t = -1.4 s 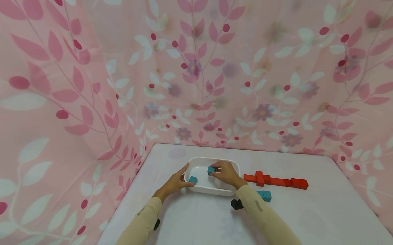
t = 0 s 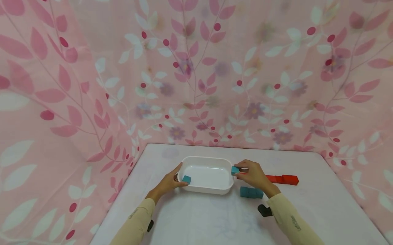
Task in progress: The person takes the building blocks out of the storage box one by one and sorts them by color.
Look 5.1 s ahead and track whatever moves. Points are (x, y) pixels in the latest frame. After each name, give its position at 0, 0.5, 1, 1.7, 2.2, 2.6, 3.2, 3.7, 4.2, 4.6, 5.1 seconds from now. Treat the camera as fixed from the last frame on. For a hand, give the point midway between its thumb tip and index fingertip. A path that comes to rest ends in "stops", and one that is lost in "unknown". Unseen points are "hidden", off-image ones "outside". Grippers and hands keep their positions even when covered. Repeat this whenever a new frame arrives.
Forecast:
teal cube block: (235, 170) (246, 178) (260, 183) (269, 189) (267, 192) stops
right hand: (233, 172) (244, 179) (259, 185) (268, 190) (266, 193) (266, 195) (264, 193) (253, 184) (226, 176) (204, 178) (189, 179)

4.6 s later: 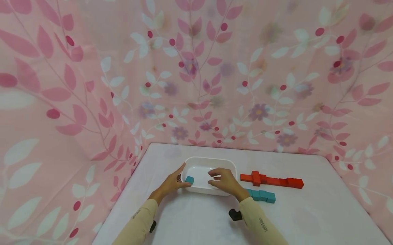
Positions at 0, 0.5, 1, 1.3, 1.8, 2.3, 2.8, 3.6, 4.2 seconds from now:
teal cube block: (190, 180) (190, 180) (190, 180) (189, 180) (190, 179) (193, 178) (208, 174) (258, 177) (276, 188)
right hand: (207, 179) (192, 180) (187, 180) (186, 181) (186, 181) (191, 178) (206, 174) (257, 178) (275, 188)

